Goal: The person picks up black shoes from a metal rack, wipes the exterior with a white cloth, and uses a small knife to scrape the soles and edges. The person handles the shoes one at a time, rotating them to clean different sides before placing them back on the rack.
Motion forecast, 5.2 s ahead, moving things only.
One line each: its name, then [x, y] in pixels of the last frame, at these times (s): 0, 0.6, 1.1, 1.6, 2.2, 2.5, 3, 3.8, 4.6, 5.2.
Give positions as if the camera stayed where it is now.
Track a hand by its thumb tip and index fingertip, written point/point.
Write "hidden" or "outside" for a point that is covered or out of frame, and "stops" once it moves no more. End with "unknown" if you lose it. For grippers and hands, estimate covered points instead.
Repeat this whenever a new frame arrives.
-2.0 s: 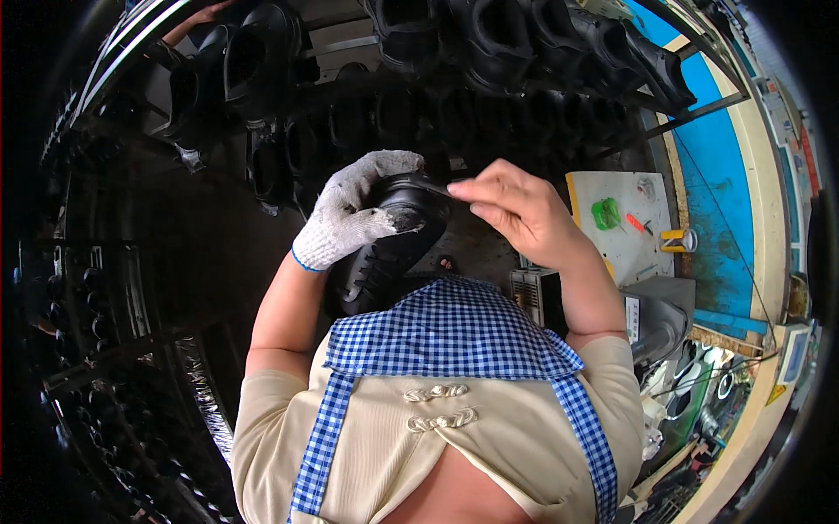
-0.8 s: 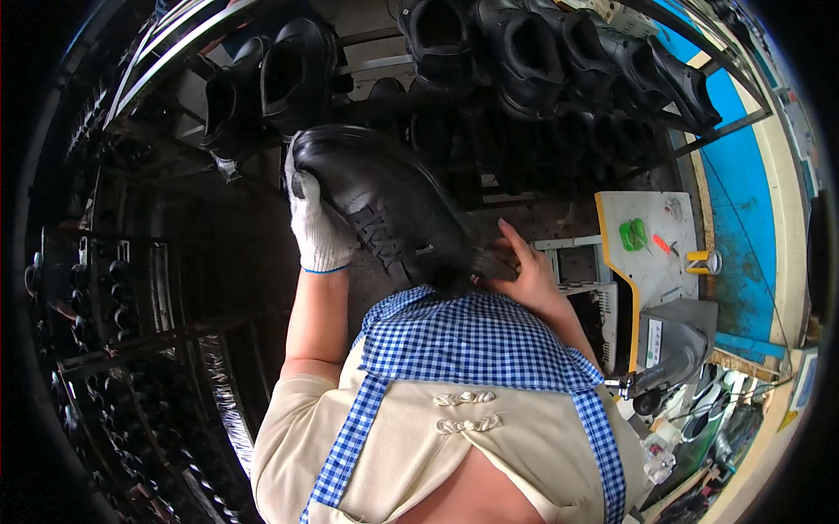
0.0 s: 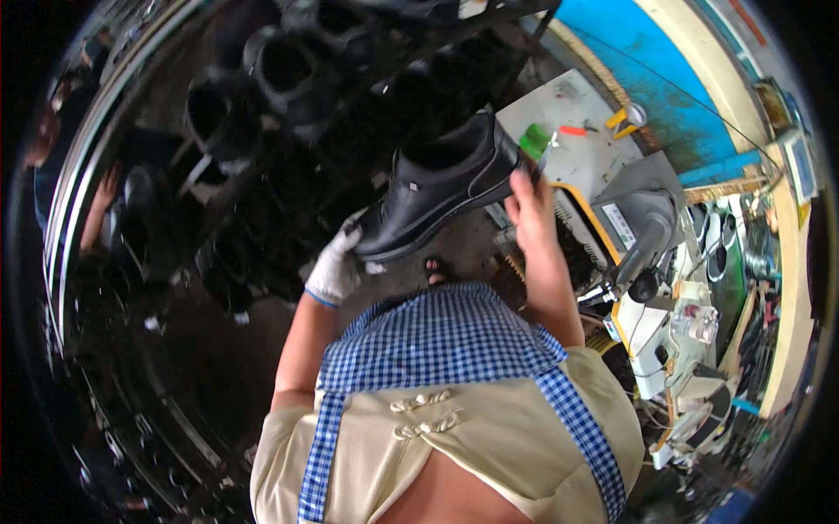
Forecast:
small metal knife: hidden hidden hidden hidden [652, 62] hidden hidden hidden [282, 264] [363, 202]
black leather shoe: [439, 186] [581, 37] outside outside stops
black leather shoe: outside outside outside outside [573, 9] [419, 165] [300, 267] [285, 295] [262, 323] [256, 300]
left hand: [360, 226]/[374, 209] [439, 223]/[437, 193] [364, 257]/[366, 240] [359, 259]/[358, 244] [356, 258]/[358, 245] [359, 239]/[347, 185] [337, 278]/[335, 250] [258, 324]/[220, 296] [260, 293]/[241, 252] [233, 286]/[217, 240]
right hand: [506, 175]/[506, 165] [566, 89]/[570, 84] [577, 12]/[576, 19] [522, 12]/[538, 12] [576, 31]/[639, 30] [442, 187]/[470, 111] [379, 270]/[366, 204] [383, 275]/[368, 209] [316, 265]/[288, 258] [378, 230]/[369, 206]

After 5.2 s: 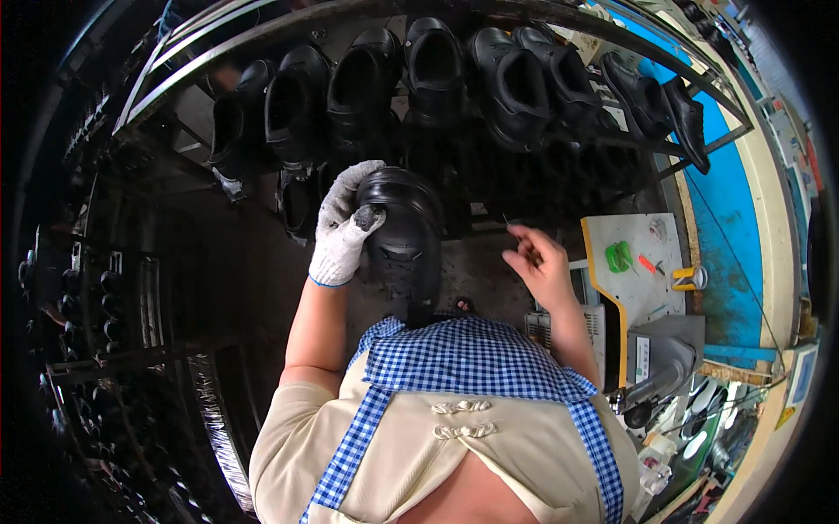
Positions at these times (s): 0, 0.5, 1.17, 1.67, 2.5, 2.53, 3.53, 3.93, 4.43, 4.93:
small metal knife: [509, 225] hidden hidden [483, 277] [467, 248] [468, 245] [560, 262] hidden hidden hidden
black leather shoe: [402, 242] [424, 216] [482, 255] [441, 269] [444, 263] [446, 263] [454, 267] [507, 262] [634, 256] [672, 219]
left hand: [384, 215]/[379, 166] [342, 176]/[369, 140] [365, 193]/[407, 180] [352, 202]/[396, 186] [364, 195]/[405, 188] [364, 195]/[405, 188] [375, 199]/[410, 194] [429, 198]/[457, 205] [491, 257]/[499, 248] [470, 257]/[479, 248]
right hand: [507, 254]/[510, 231] [513, 289]/[531, 240] [554, 306]/[579, 269] [499, 277]/[490, 262] [482, 254]/[487, 247] [484, 253]/[489, 246] [540, 285]/[542, 275] [527, 324]/[558, 271] [619, 333]/[621, 307] [639, 276]/[642, 268]

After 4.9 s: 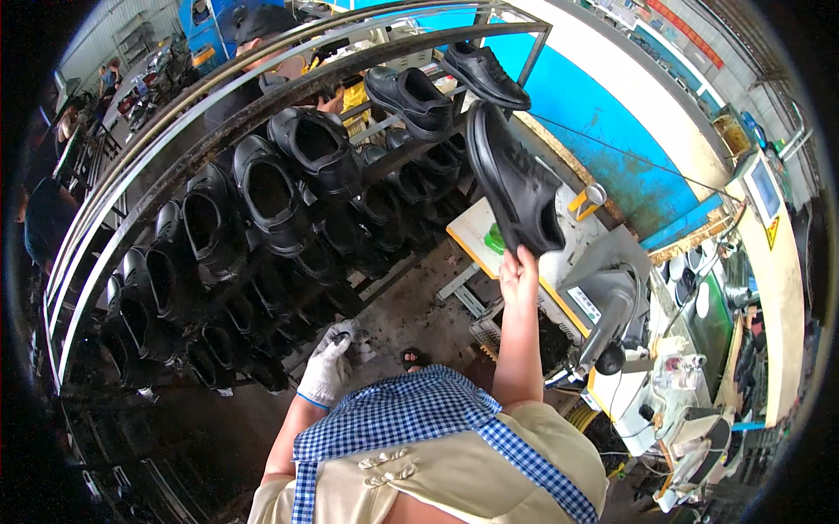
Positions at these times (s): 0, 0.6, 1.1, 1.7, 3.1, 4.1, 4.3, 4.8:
small metal knife: hidden hidden [464, 120] [574, 202] [342, 329] [367, 294] hidden hidden
black leather shoe: [515, 181] [459, 85] stops
black leather shoe: [409, 100] [409, 100] [430, 104] [496, 195] [309, 334] [291, 339] [301, 342] [327, 329]
left hand: [344, 336]/[352, 323] [327, 355]/[330, 343] [335, 346]/[337, 336] [347, 340]/[355, 329] [342, 343]/[339, 331] [318, 346]/[319, 334] [350, 362]/[346, 343] [276, 360]/[240, 337]
right hand: [517, 250]/[519, 239] [469, 119]/[492, 120] [428, 134]/[463, 117] [508, 215]/[556, 181] [358, 322]/[350, 317] [358, 329]/[360, 323] [360, 318]/[354, 323] [414, 301]/[375, 307]

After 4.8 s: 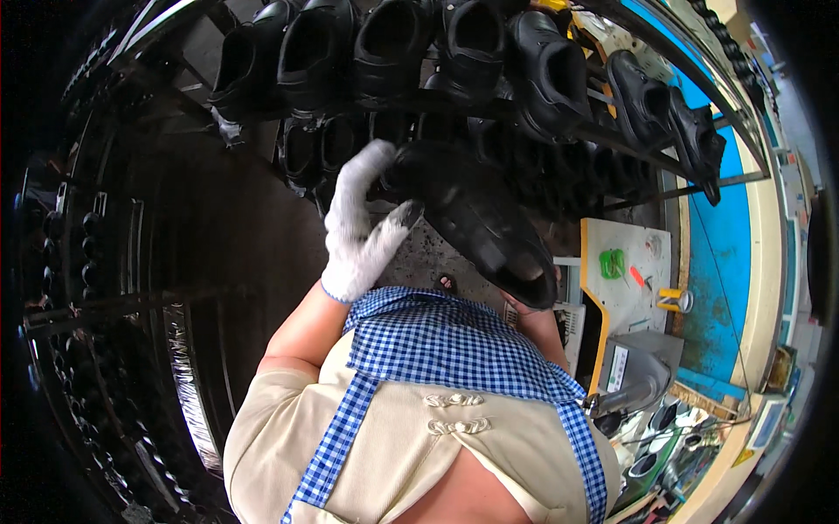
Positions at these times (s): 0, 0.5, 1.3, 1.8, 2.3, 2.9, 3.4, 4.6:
small metal knife: hidden hidden hidden hidden hidden [673, 297] [647, 320] [496, 302]
black leather shoe: [475, 223] [474, 232] [595, 242] [685, 130] [669, 124] stops
black leather shoe: [638, 101] [638, 101] [638, 101] [638, 101] [639, 102] [651, 216] [590, 263] [438, 226]
left hand: [418, 218]/[397, 163] [448, 228]/[425, 168] [529, 213]/[534, 191] [478, 248]/[489, 234] [458, 244]/[463, 235] [484, 249]/[493, 236] [501, 211]/[507, 211] [408, 220]/[416, 206]
right hand: [555, 261]/[510, 235] [522, 257]/[494, 253] [621, 300]/[632, 278] [669, 157]/[686, 169] [611, 128]/[663, 140] [665, 275]/[660, 265] [623, 311]/[637, 282] [504, 264]/[494, 263]

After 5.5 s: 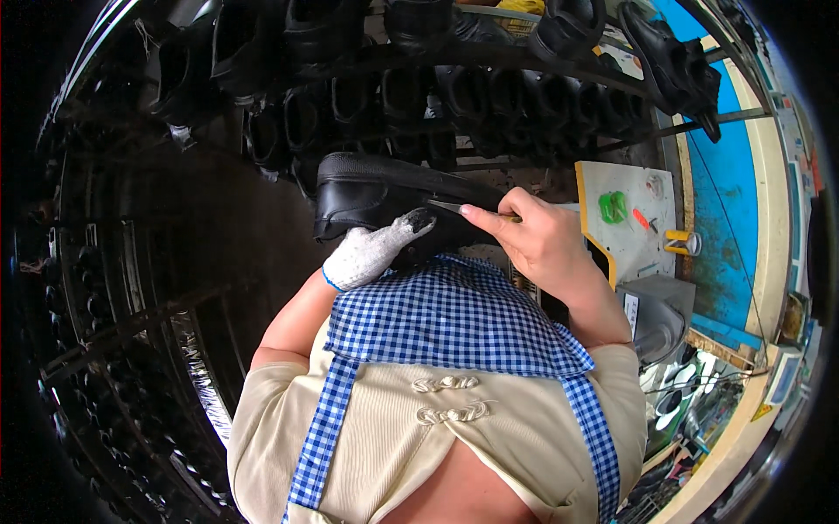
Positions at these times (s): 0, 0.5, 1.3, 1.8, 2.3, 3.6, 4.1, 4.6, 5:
small metal knife: [459, 208] [457, 205] [521, 146] [467, 137] [450, 169] [431, 152] [434, 153] hidden hidden
black leather shoe: [406, 203] [403, 203] [442, 180] [410, 190] [405, 207] [389, 213] [384, 206] [315, 188] [344, 209]
left hand: [402, 251]/[429, 215] [401, 247]/[425, 214] [364, 162]/[415, 174] [411, 208]/[395, 123] [417, 190]/[413, 126] [402, 190]/[393, 129] [390, 182]/[385, 126] [230, 168]/[256, 124] [228, 190]/[283, 142]
right hand: [499, 228]/[467, 208] [500, 223]/[471, 204] [468, 191]/[493, 152] [430, 190]/[449, 140] [492, 192]/[473, 171] [486, 179]/[459, 155] [480, 175]/[453, 155] [453, 211]/[461, 159] [422, 243]/[433, 166]

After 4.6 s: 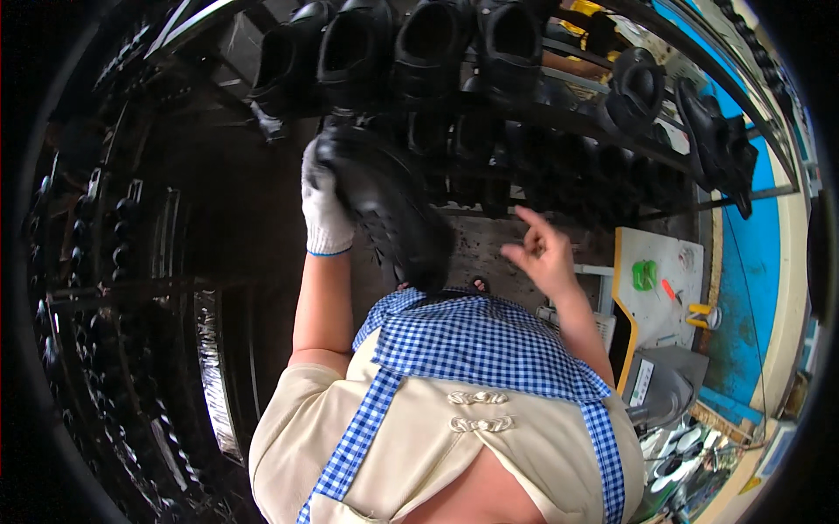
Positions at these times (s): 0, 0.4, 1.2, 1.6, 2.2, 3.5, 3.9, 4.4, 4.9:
small metal knife: hidden hidden [695, 292] [678, 160] hidden [498, 236] [536, 206] [538, 232] [574, 239]
black leather shoe: [387, 210] [410, 234] [710, 190] [671, 113] stops
black leather shoe: [633, 92] [633, 92] [633, 92] [633, 92] [643, 100] [478, 217] [479, 224] [452, 210] [472, 231]
left hand: [314, 172]/[340, 138] [300, 191]/[359, 159] [477, 225]/[487, 214] [471, 237]/[478, 226] [467, 239]/[474, 229] [484, 248]/[491, 233] [486, 255]/[493, 235] [468, 306]/[483, 286] [419, 216]/[404, 172]
right hand: [501, 255]/[517, 209] [471, 278]/[496, 212] [660, 247]/[691, 247] [656, 149]/[675, 159] [615, 135]/[660, 143] [521, 231]/[523, 219] [527, 228]/[522, 220] [514, 242]/[493, 244] [557, 273]/[531, 260]

